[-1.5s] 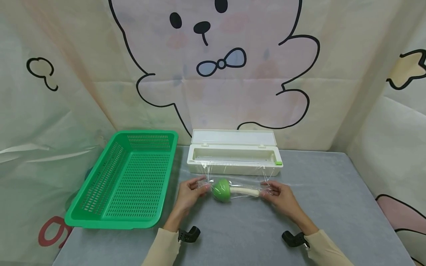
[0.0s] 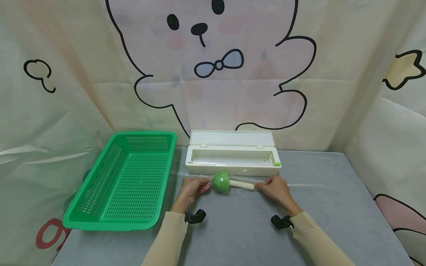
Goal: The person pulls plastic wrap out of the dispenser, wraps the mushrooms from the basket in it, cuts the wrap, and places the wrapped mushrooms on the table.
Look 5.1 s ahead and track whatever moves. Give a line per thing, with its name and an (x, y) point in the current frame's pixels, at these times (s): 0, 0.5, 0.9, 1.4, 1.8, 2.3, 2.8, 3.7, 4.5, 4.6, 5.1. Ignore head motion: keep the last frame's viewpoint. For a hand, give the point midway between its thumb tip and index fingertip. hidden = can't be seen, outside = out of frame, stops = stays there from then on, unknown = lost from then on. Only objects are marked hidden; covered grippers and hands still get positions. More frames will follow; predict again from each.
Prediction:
small green slide cutter: (276, 163) (276, 163) (276, 163) (276, 163) (276, 163) (276, 163) (276, 163) (274, 163) (269, 163) (267, 163) (257, 163)
left hand: (213, 181) (203, 177) (196, 159) (201, 159) (201, 158) (246, 153) (273, 160) (279, 164) (272, 164) (271, 164) (261, 164)
right hand: (264, 188) (276, 171) (275, 161) (275, 163) stops

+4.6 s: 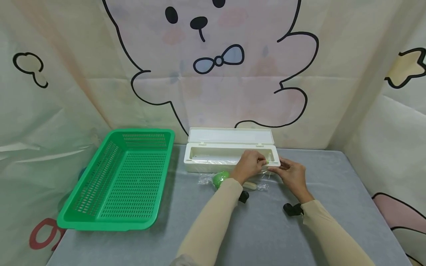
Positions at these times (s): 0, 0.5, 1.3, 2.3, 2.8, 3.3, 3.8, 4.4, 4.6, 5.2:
small green slide cutter: (267, 162) (257, 161) (233, 161) (218, 159) (214, 160) (211, 160) (209, 160) (209, 160) (208, 160) (187, 160)
left hand: (271, 163) (261, 163) (237, 162) (220, 161) (216, 161) (212, 161) (206, 154) (201, 156) (200, 155) (190, 156)

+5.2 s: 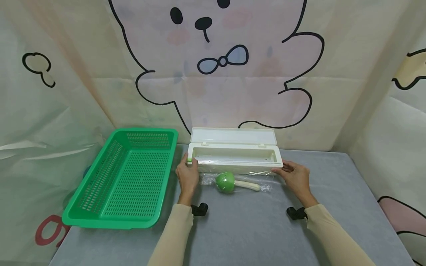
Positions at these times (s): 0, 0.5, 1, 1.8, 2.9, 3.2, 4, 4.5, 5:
left hand: (193, 155) (194, 161) (211, 176) (219, 176) (226, 171) (223, 171) (227, 174) (224, 172) (224, 180)
right hand: (280, 166) (281, 168) (275, 177) (265, 186) (255, 180) (253, 179) (247, 183) (241, 186) (241, 185)

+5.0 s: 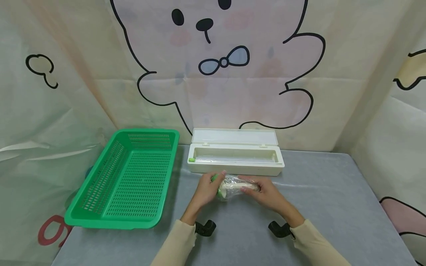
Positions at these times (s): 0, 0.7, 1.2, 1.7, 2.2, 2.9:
left hand: (225, 180) (233, 180) (235, 179) (232, 181) (230, 187) (232, 188)
right hand: (242, 185) (243, 185) (246, 182) (245, 185) (246, 193) (246, 196)

